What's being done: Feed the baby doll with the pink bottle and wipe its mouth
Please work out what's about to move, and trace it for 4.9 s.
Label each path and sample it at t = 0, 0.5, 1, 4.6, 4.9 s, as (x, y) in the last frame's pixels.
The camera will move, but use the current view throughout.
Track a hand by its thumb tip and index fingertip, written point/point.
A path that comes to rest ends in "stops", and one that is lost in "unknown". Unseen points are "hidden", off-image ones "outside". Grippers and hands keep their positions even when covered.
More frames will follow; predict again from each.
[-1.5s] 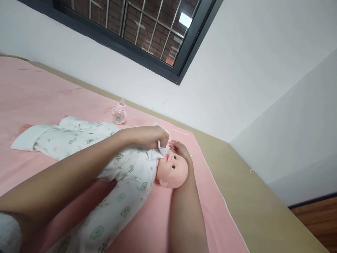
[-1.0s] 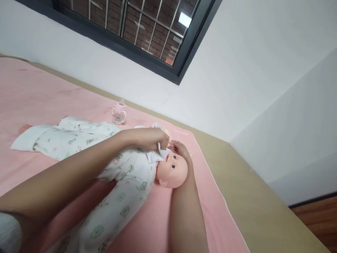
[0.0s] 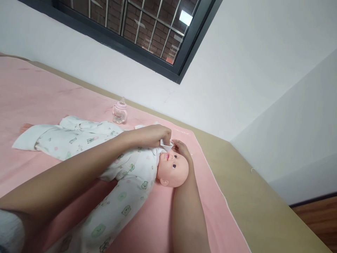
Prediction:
left hand: (153, 142)/(162, 150) (154, 142)/(161, 152) (153, 143)/(156, 147) stops

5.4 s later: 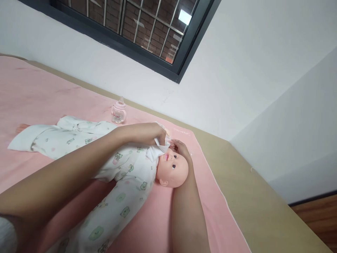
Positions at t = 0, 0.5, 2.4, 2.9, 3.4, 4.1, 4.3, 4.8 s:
white tissue: (163, 146) (161, 149) (166, 148) (166, 148) (167, 145) (158, 124) (161, 123) (166, 127)
cotton swab: hidden hidden hidden hidden hidden (155, 116) (154, 108) (123, 88)
left hand: (149, 142)/(156, 151) (148, 143)/(157, 153) (149, 144)/(158, 154) (149, 144)/(165, 158) (152, 142)/(166, 154) (151, 120)/(160, 121) (148, 113)/(157, 111) (126, 91)/(132, 93)

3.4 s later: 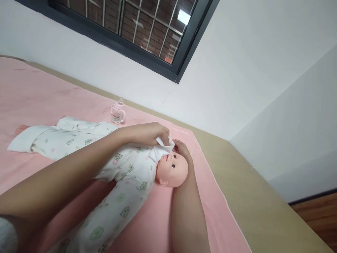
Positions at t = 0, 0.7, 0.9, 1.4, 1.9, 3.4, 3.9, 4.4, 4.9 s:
white tissue: (166, 145) (157, 124) (160, 123) (165, 127) (167, 119) (162, 128) stops
clear baby bottle: (118, 116) (118, 116) (118, 116) (118, 116) (118, 116) (118, 116) (118, 116) (122, 112) (126, 107)
pink bottle collar with nipple: (120, 104) (120, 104) (120, 104) (120, 104) (120, 104) (120, 104) (120, 104) (122, 99) (124, 94)
cotton swab: hidden (154, 116) (153, 109) (123, 89) (112, 84) (106, 88) hidden hidden hidden
left hand: (152, 142)/(165, 154) (150, 120)/(159, 121) (148, 113)/(156, 112) (126, 92)/(131, 94) (118, 86)/(123, 89) (111, 92)/(112, 90) (122, 103)/(117, 94) unknown
right hand: (172, 145)/(170, 145) (159, 126)/(163, 104) (163, 119)/(165, 113) (170, 122)/(173, 120) (171, 118)/(168, 115) (178, 140)/(176, 139) (194, 133)/(195, 130) unknown

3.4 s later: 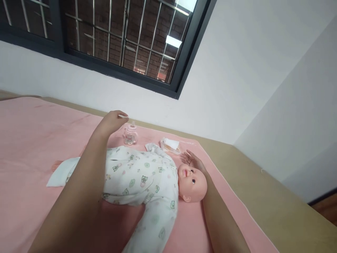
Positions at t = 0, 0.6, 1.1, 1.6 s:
clear baby bottle: (131, 137) (131, 137) (135, 133) (139, 129)
pink bottle collar with nipple: (132, 126) (132, 126) (135, 122) (137, 118)
left hand: (129, 119)/(129, 117) (137, 126)/(130, 118) unknown
right hand: (189, 153)/(187, 152) (204, 146)/(203, 143) unknown

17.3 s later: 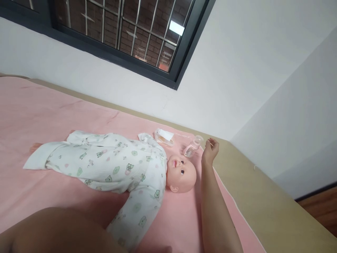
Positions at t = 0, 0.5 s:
cotton swab: (211, 144) (202, 140)
right hand: (208, 142)/(210, 140) (195, 139)/(202, 136)

